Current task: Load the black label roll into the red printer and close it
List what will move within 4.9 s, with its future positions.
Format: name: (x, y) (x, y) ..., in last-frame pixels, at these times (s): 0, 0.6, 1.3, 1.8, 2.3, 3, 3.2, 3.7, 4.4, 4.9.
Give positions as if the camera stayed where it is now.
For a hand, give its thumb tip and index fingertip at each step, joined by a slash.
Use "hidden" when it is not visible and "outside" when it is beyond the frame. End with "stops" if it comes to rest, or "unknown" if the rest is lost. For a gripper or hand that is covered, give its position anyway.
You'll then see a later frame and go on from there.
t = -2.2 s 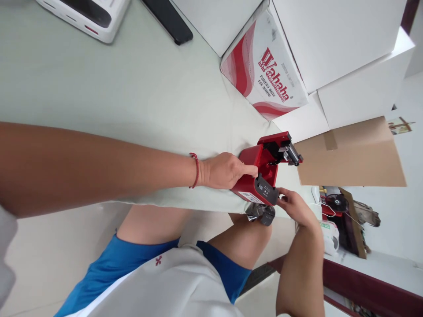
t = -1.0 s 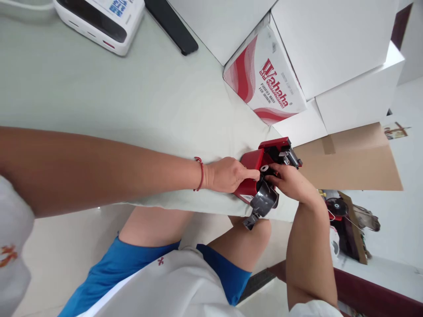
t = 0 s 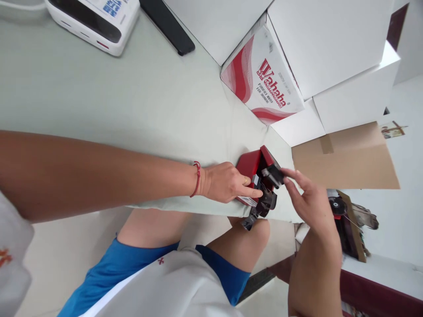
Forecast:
black label roll: (266, 194) (266, 194) (265, 200) (266, 186) (301, 189) (265, 215) (269, 215) stops
black label roll: (250, 219) (250, 219) (250, 219) (250, 219) (250, 219) (250, 219) (285, 214) (264, 176) (266, 191) (268, 190)
left hand: (240, 190)/(257, 194) (243, 173)/(266, 177) (245, 167)/(257, 182) (243, 171)/(256, 181) (242, 173)/(257, 179) (238, 175)/(256, 178) (238, 175)/(257, 177) (243, 178)/(266, 182) (245, 184)/(257, 193) (242, 175)/(269, 175)
right hand: (283, 179)/(279, 169) (276, 190)/(269, 179) (276, 208)/(265, 200) (268, 178)/(261, 174) (300, 194)/(299, 186) (265, 202)/(260, 199) (288, 217)/(283, 208) (265, 175)/(260, 170) (284, 167)/(289, 152) (283, 201)/(265, 182)

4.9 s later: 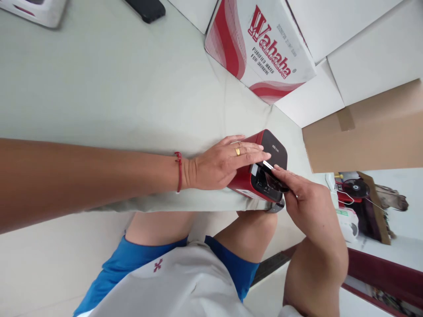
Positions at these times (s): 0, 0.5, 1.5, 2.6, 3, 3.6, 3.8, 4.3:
black label roll: (276, 206) (276, 206) (276, 206) (286, 204) (283, 165) (263, 170) (262, 166) (262, 166)
black label roll: (268, 182) (269, 186) (268, 171) (258, 207) stops
left hand: (239, 165)/(272, 162) (242, 163)/(258, 173) (233, 169)/(256, 170) (236, 169)/(256, 168) (235, 169)/(255, 168) (238, 183)/(258, 179) (240, 184)/(259, 175) (245, 188)/(259, 172)
right hand: (291, 192)/(270, 171) (284, 196)/(271, 175) (262, 167)/(257, 160) (290, 203)/(287, 196) (285, 173)/(282, 160) (263, 166)/(254, 156) (302, 155)/(293, 153) (272, 155)/(275, 138)

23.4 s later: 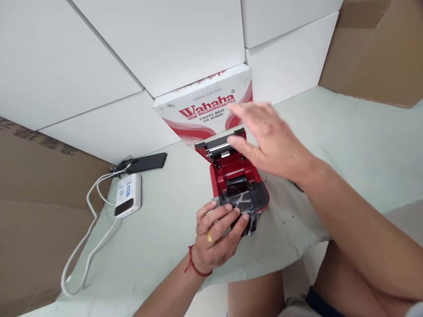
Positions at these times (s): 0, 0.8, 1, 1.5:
black label roll: (237, 185) (238, 201) stops
left hand: (235, 222)/(249, 221) (209, 207)/(208, 185) (211, 202)/(212, 187) (215, 203)/(202, 180)
right hand: (228, 137)/(222, 121) (244, 182)/(243, 192) (243, 182)/(245, 193) (244, 183)/(242, 191)

